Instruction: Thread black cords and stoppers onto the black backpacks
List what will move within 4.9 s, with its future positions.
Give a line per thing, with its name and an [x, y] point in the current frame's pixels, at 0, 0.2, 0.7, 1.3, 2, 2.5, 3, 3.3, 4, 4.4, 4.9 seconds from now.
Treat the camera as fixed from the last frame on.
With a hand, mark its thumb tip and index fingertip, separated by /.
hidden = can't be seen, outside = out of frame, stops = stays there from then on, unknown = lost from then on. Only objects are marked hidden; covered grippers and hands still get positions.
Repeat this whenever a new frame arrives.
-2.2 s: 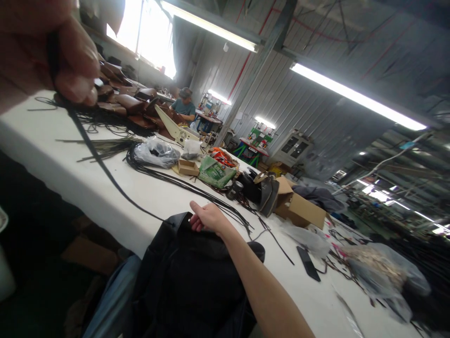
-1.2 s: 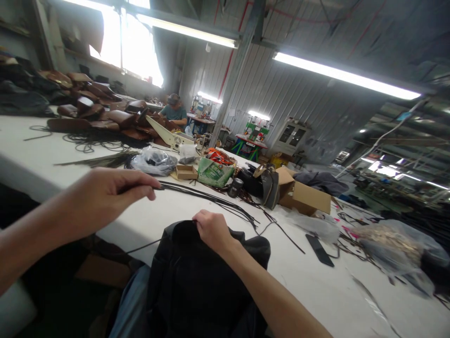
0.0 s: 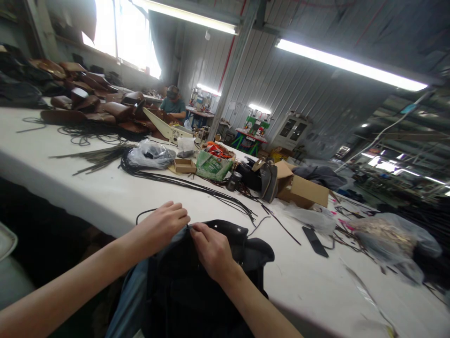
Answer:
black backpack: [205, 286] [206, 288] [205, 288] [208, 279] [211, 278] [209, 276] [207, 279] [204, 284] [196, 285] [196, 288] [197, 290]
black drawstring cord: [144, 213] [144, 212] [144, 223] [240, 221] [257, 225] [244, 225] [237, 226] [226, 229] [224, 230] [223, 226] [215, 224]
left hand: [180, 225]/[182, 232] [185, 233]/[184, 236] [183, 228]/[189, 235] [184, 207]/[181, 203] [188, 230]/[189, 218] [211, 218]/[207, 221] [209, 220]/[212, 223] [209, 222]/[211, 226] [207, 223]/[211, 226] [208, 226]/[210, 229] [210, 229]/[212, 233]
right hand: [193, 236]/[187, 235] [195, 237]/[188, 235] [194, 234]/[189, 226] [259, 220]/[248, 217] [272, 219]/[267, 220] [251, 219]/[242, 213] [232, 223]/[226, 223] [225, 227]/[219, 228] [221, 229]/[215, 229] [219, 229]/[217, 231] [216, 236]/[211, 219]

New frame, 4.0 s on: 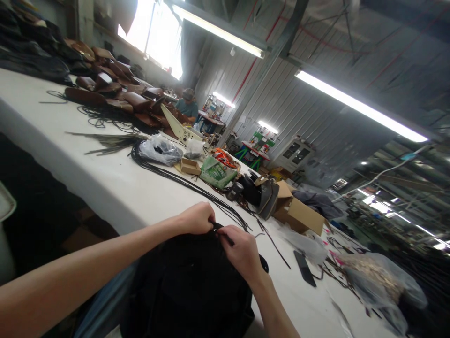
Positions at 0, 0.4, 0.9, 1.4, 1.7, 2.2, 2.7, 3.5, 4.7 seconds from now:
black backpack: [191, 286] [190, 289] [192, 292] [199, 289] [204, 288] [203, 286] [204, 286] [207, 286] [205, 281]
black drawstring cord: [225, 237] [225, 233] [217, 229] [224, 216] [227, 211] [229, 208] [231, 210] [231, 209] [265, 236]
left hand: [209, 227]/[212, 230] [209, 230]/[210, 233] [212, 233]/[213, 238] [211, 231]/[213, 230] [206, 226]/[210, 229] [200, 230]/[207, 228] [206, 235]/[204, 227] [178, 232]/[180, 217] [223, 247]/[222, 238]
right hand: [223, 235]/[216, 234] [220, 235]/[218, 236] [217, 242]/[214, 223] unknown

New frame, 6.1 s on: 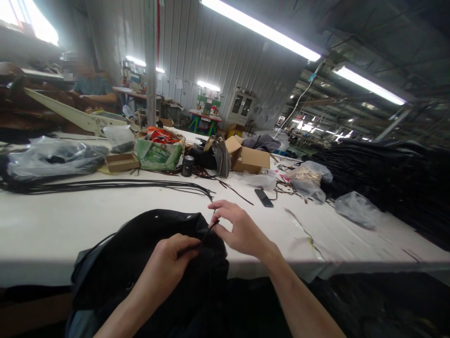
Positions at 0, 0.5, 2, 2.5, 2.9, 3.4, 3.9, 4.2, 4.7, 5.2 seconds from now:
black backpack: [148, 277] [150, 274] [134, 280] [141, 284] [135, 284] [137, 281] [135, 282] stops
black drawstring cord: [210, 229] [238, 224] [194, 234] [190, 242] [203, 249] [212, 261] [214, 260] [214, 260] [219, 266] [247, 253]
left hand: [198, 248]/[205, 243] [173, 266]/[175, 259] [177, 228]/[182, 236] [187, 245]/[187, 256] [200, 245]/[198, 255] [206, 261]/[205, 271] [207, 264]/[208, 279] [206, 265]/[206, 279] [207, 269]/[210, 279] [198, 245]/[200, 237]
right hand: [217, 225]/[213, 227] [257, 213]/[254, 212] [214, 232]/[225, 231] [213, 235]/[218, 247] [212, 250]/[206, 247] [215, 256]/[211, 248] [217, 258]/[214, 251] [218, 259]/[215, 252] [221, 263]/[215, 262] [284, 242]/[283, 240]

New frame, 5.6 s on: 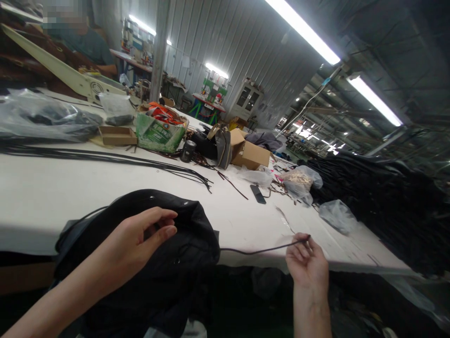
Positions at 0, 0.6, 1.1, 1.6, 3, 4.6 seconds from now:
black backpack: [137, 263] [139, 263] [146, 264] [146, 257] [140, 261] [137, 263]
black drawstring cord: [257, 252] [271, 239] [245, 240] [219, 235] [208, 242] [219, 250]
left hand: [177, 228]/[177, 218] [179, 241]/[187, 235] [197, 198]/[203, 195] [191, 215]/[207, 206] [193, 215]/[201, 216] [202, 230]/[204, 219]
right hand: [305, 237]/[307, 238] [332, 217]/[330, 227] [267, 210]/[265, 210] [212, 224]/[209, 228] [200, 218]/[197, 227] [208, 215]/[205, 217]

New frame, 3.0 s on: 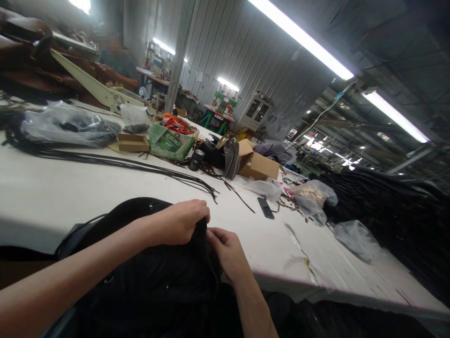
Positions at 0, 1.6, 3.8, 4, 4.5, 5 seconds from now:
black backpack: [141, 272] [137, 275] [150, 270] [139, 272] [152, 273] [158, 270]
black drawstring cord: [211, 258] [222, 268] [216, 245] [222, 248] [189, 218] [191, 218]
left hand: [197, 227]/[205, 229] [205, 244]/[208, 232] [171, 216]/[162, 209] [187, 218]/[185, 216] [189, 215]/[184, 213] [192, 215]/[183, 215]
right hand: [204, 230]/[200, 240] [213, 229]/[209, 230] [200, 212]/[188, 201] [200, 213]/[189, 204] [201, 218]/[189, 208] [202, 219]/[191, 210]

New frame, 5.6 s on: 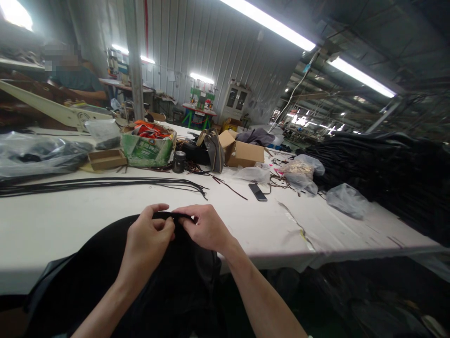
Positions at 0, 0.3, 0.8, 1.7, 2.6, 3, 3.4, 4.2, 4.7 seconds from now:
black backpack: [130, 282] [135, 278] [141, 273] [153, 251] [153, 251] [153, 251] [153, 251] [125, 284] hidden
black drawstring cord: [173, 221] [174, 222] [184, 217] [187, 195] [180, 196] [172, 194] [169, 193] [170, 186] [178, 187]
left hand: [174, 219]/[167, 209] [177, 218]/[170, 207] [183, 216]/[174, 207] [142, 186]/[131, 210] [164, 173]/[166, 181] [176, 177]/[170, 194] [175, 177]/[167, 197] [179, 154]/[179, 155] [223, 91]/[214, 115]
right hand: [182, 220]/[167, 213] [181, 220]/[169, 213] [184, 201]/[175, 210] [204, 172]/[206, 177] [185, 172]/[182, 177] [178, 164]/[171, 168] [170, 162]/[163, 169] [156, 152]/[154, 163] [188, 81]/[184, 121]

